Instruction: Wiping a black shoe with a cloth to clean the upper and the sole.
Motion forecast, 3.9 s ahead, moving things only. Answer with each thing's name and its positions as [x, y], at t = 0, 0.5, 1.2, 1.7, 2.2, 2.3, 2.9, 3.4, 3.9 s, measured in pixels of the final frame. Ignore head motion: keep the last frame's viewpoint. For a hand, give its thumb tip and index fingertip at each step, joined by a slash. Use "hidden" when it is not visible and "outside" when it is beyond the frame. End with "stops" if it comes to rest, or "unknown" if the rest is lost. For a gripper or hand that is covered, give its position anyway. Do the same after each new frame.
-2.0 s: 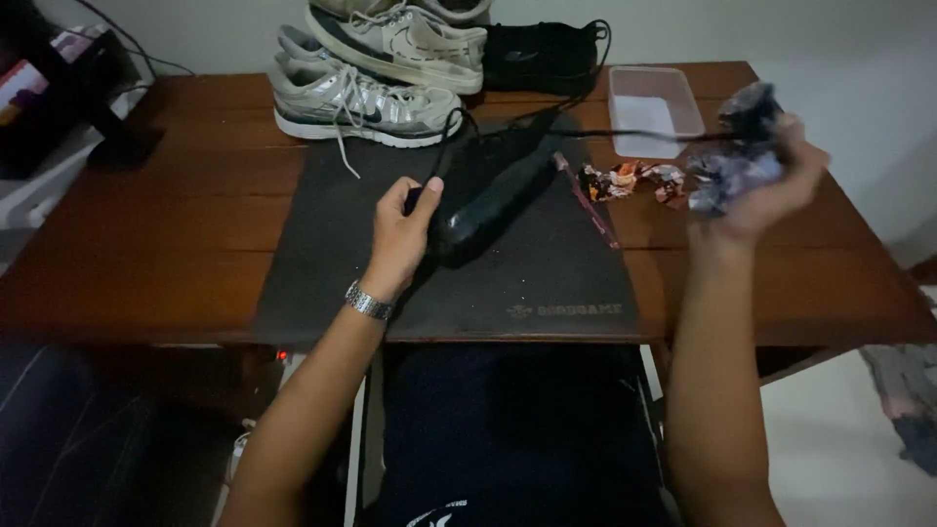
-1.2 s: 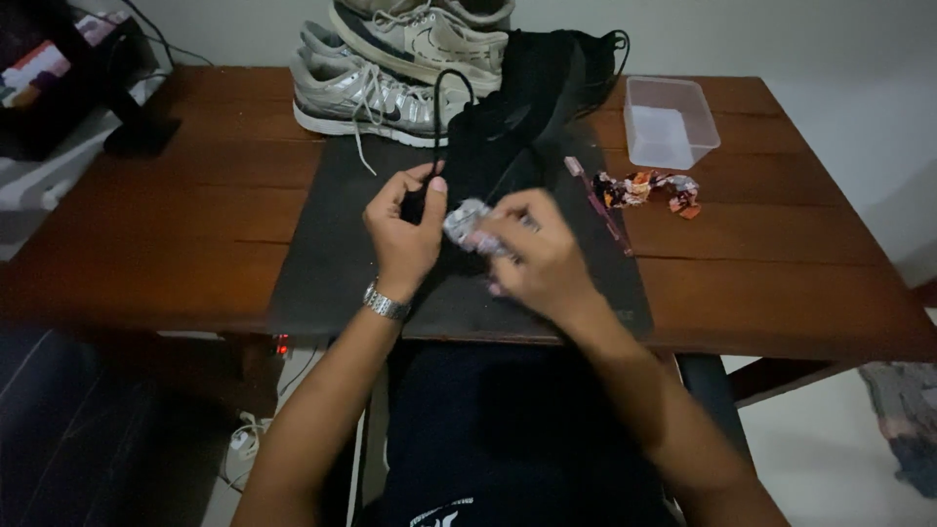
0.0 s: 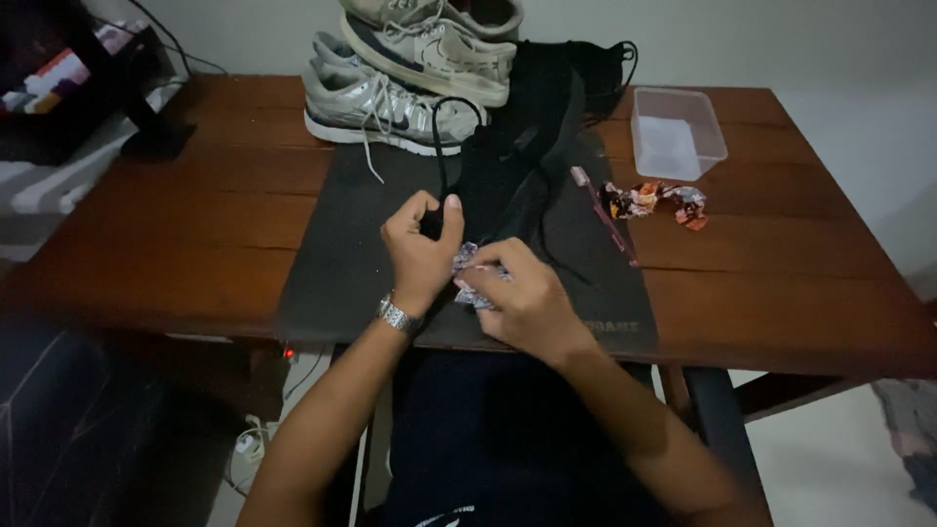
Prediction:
black sneaker: [508, 146] [503, 148] [535, 149] [514, 152] [512, 146] [510, 147] [490, 154] [501, 150] [517, 163]
purple and white patterned cloth: [474, 275] [495, 253] [489, 270] [493, 259] [486, 257] [474, 285] [519, 181] [557, 212] [542, 213]
left hand: [447, 193]/[439, 230] [447, 193]/[441, 230] [447, 199]/[437, 239] [438, 197]/[432, 236] [434, 196]/[430, 233] [436, 193]/[433, 231] [424, 194]/[433, 228] [423, 199]/[428, 234] [439, 205]/[440, 238]
right hand: [475, 278]/[460, 279] [503, 258]/[491, 254] [503, 276]/[478, 272] [504, 265]/[488, 264] [501, 259]/[487, 257] [478, 286]/[464, 286] [535, 187]/[522, 178] [574, 209]/[552, 199] [563, 211]/[536, 213]

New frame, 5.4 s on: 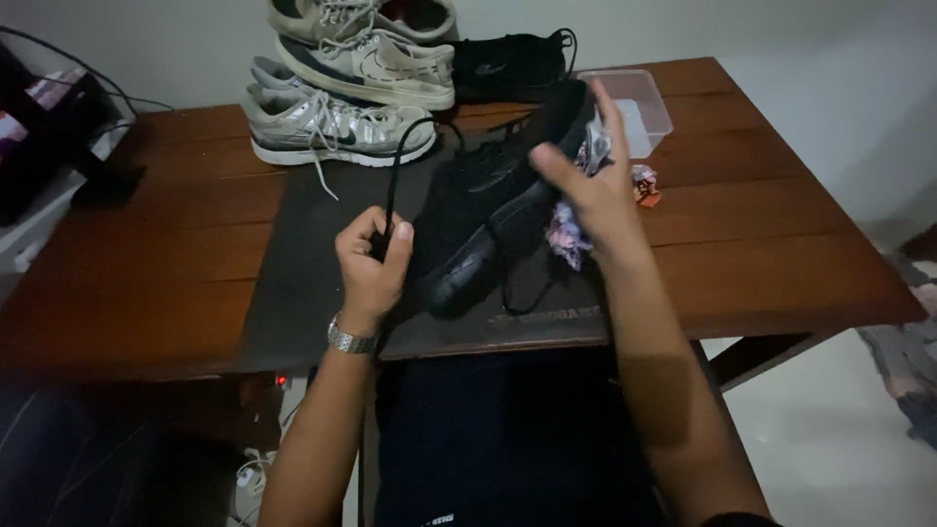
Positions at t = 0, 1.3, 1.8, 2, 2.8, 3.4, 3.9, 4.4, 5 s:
black sneaker: [490, 198] [413, 227] [394, 243] [401, 249] [400, 237] [398, 230] [407, 233] [365, 256] [347, 271]
purple and white patterned cloth: [577, 198] [516, 225] [466, 239] [460, 255] [454, 262] [494, 231] [535, 227] [471, 269] [497, 262]
left hand: [406, 221]/[389, 250] [420, 243]/[420, 214] [417, 264]/[422, 237] [444, 271]/[460, 246] [415, 278]/[444, 258] [384, 258]/[410, 226] [377, 270]/[403, 227] [373, 263]/[400, 238] [388, 271]/[387, 244]
right hand: [541, 156]/[592, 79] [479, 199]/[529, 227] [463, 254]/[455, 245] [453, 266]/[441, 251] [444, 281]/[431, 273] [492, 246]/[485, 232] [531, 219]/[525, 210] [459, 283]/[463, 275] [492, 257]/[489, 251]

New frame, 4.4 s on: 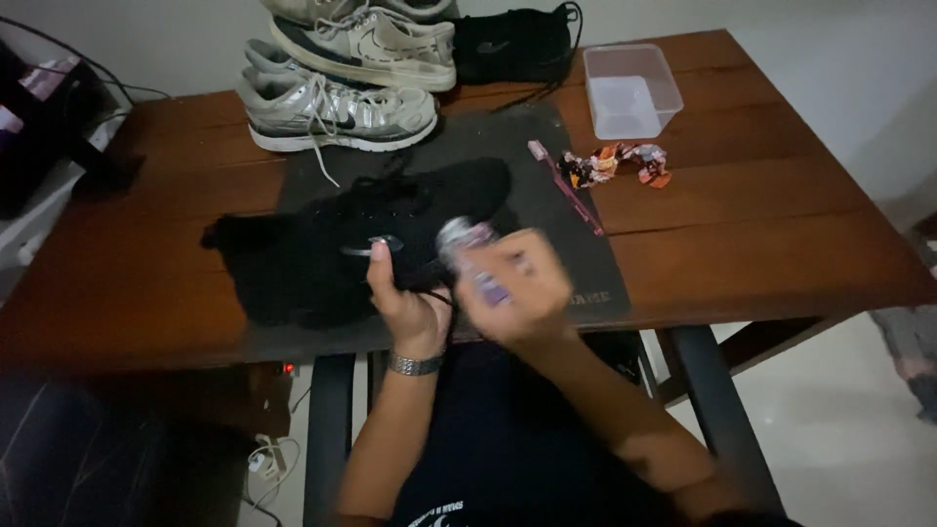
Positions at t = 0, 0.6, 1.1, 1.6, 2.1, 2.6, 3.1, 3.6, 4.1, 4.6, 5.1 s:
black sneaker: [363, 243] [346, 258] [329, 260] [385, 261] [394, 248] [400, 231] [396, 216] [371, 218] [359, 214] [363, 216] [389, 221]
purple and white patterned cloth: [471, 255] [498, 248] [468, 279] [455, 258] [483, 259] [474, 252] [530, 257] [510, 265] [521, 257] [503, 263] [506, 271]
left hand: [372, 250]/[398, 224] [387, 258]/[385, 230] [352, 297]/[351, 228] [439, 299]/[420, 292] [400, 279]/[451, 261] [408, 267]/[451, 236] [384, 249]/[400, 214] [419, 244]/[397, 219] [427, 260]/[402, 244] [420, 259]/[394, 235] [411, 259]/[417, 237]
right hand: [458, 269]/[463, 261] [493, 242]/[490, 236] [452, 282]/[450, 273] [450, 270]/[445, 271] [490, 264]/[478, 273] [471, 252]/[450, 259] [528, 263]/[518, 260] [502, 261]/[488, 277] [531, 261]/[513, 269] [515, 268]/[492, 270] [511, 268]/[490, 279]

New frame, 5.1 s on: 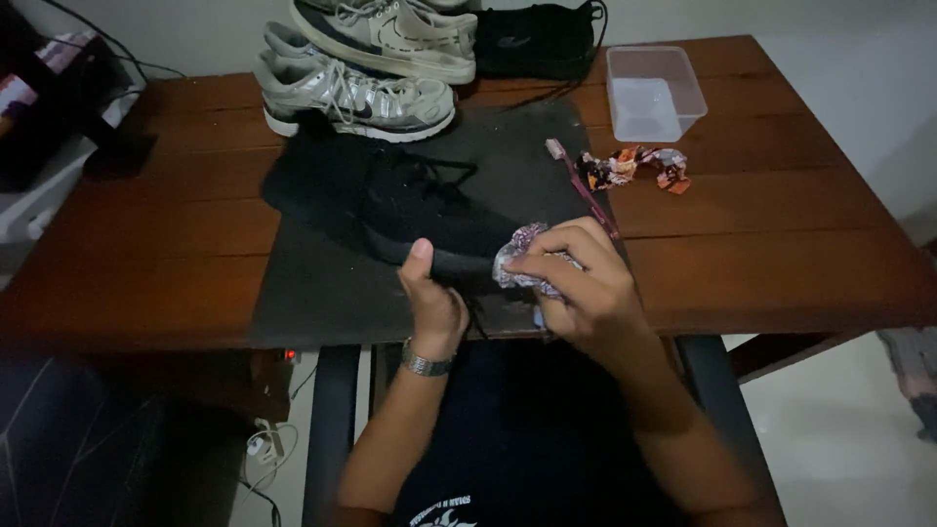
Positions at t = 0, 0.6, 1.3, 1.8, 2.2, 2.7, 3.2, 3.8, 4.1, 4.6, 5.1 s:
black sneaker: [403, 208] [408, 201] [388, 195] [382, 188] [451, 171] [426, 182] [450, 179] [393, 187] [423, 184] [386, 224] [448, 218]
purple and white patterned cloth: [526, 263] [507, 270] [531, 266] [520, 278] [508, 270] [544, 294] [521, 275] [525, 281] [508, 296] [542, 275] [534, 312]
left hand: [423, 247]/[430, 225] [442, 245]/[447, 220] [450, 257]/[411, 220] [455, 274]/[397, 218] [547, 320]/[457, 221] [493, 309]/[414, 194] [509, 317]/[460, 203] [398, 253]/[386, 196] [467, 271]/[417, 212] [301, 259]/[360, 202] [395, 247]/[408, 246]
right hand: [530, 261]/[509, 270] [505, 267]/[481, 281] [529, 270]/[515, 280] [513, 272]/[498, 285] [504, 269]/[488, 277] [540, 299]/[528, 313] [507, 258]/[492, 266] [527, 289]/[514, 294] [495, 293]/[482, 305] [534, 266]/[530, 271] [554, 347]/[517, 325]

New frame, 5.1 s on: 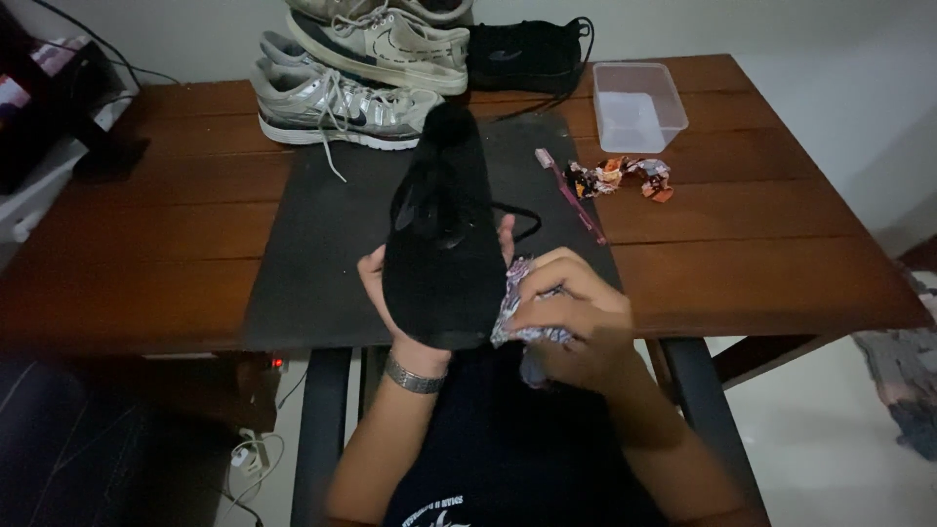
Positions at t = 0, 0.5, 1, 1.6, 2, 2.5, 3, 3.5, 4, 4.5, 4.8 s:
black sneaker: [442, 227] [457, 214] [468, 224] [434, 212] [435, 215] [431, 206] [402, 202] [439, 207] [383, 200] [438, 218] [464, 249]
purple and white patterned cloth: [527, 315] [531, 310] [544, 247] [482, 352] [475, 375] [530, 299] [528, 317] [549, 261] [523, 334] [534, 283] [524, 286]
left hand: [389, 255]/[403, 254] [375, 229]/[438, 198] [439, 269]/[461, 252] [407, 232]/[451, 223] [415, 244]/[446, 229] [414, 232]/[435, 221] [399, 238]/[399, 228] [444, 267]/[425, 225] [385, 243]/[396, 228] [430, 280]/[437, 241] [477, 300]/[465, 218]
right hand: [547, 347]/[510, 328] [523, 336]/[516, 329] [519, 231]/[513, 223] [454, 362]/[456, 363] [504, 369]/[481, 353] [520, 283]/[510, 286] [497, 305]/[500, 299] [511, 237]/[508, 234] [491, 320]/[489, 322] [490, 267]/[492, 263] [486, 273]/[487, 267]

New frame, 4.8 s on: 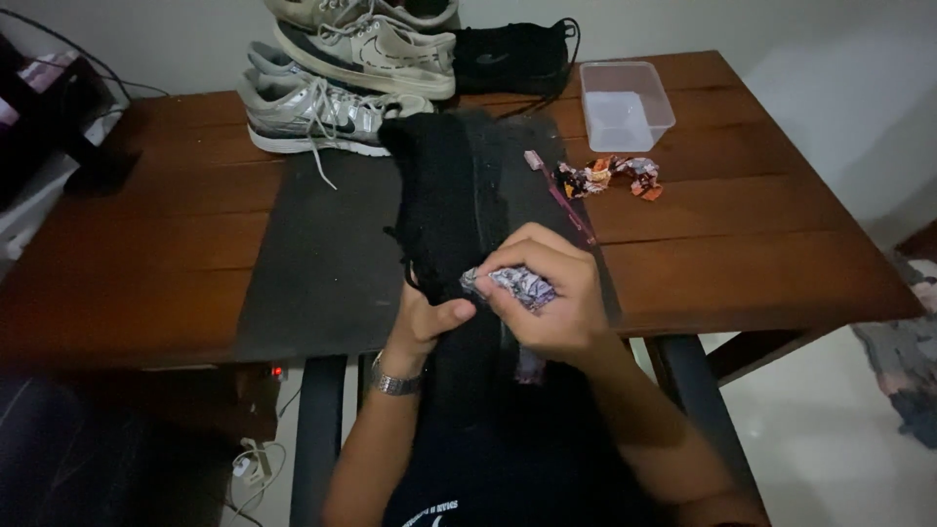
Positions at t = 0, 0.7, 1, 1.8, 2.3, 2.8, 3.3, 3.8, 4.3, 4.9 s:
black sneaker: [457, 256] [458, 259] [465, 257] [471, 252] [442, 245] [466, 251] [463, 260] [513, 256] [503, 254] [536, 266]
purple and white patterned cloth: [515, 293] [530, 244] [543, 208] [544, 162] [521, 257] [540, 226] [537, 246] [602, 191] [592, 168] [635, 191]
left hand: [471, 306]/[457, 224] [459, 294]/[454, 233] [459, 297]/[453, 249] [489, 312]/[480, 305] [465, 282]/[426, 225] [476, 295]/[459, 243] [476, 299]/[459, 241] [522, 313]/[473, 187] [506, 306]/[464, 193] [519, 325]/[500, 220]
right hand: [477, 281]/[477, 275] [496, 226]/[498, 220] [515, 186]/[514, 181] [512, 127]/[515, 122] [488, 248]/[488, 240] [509, 203]/[504, 199] [503, 232]/[504, 229] [575, 153]/[573, 155] [554, 130]/[561, 137] [578, 182]/[584, 181]

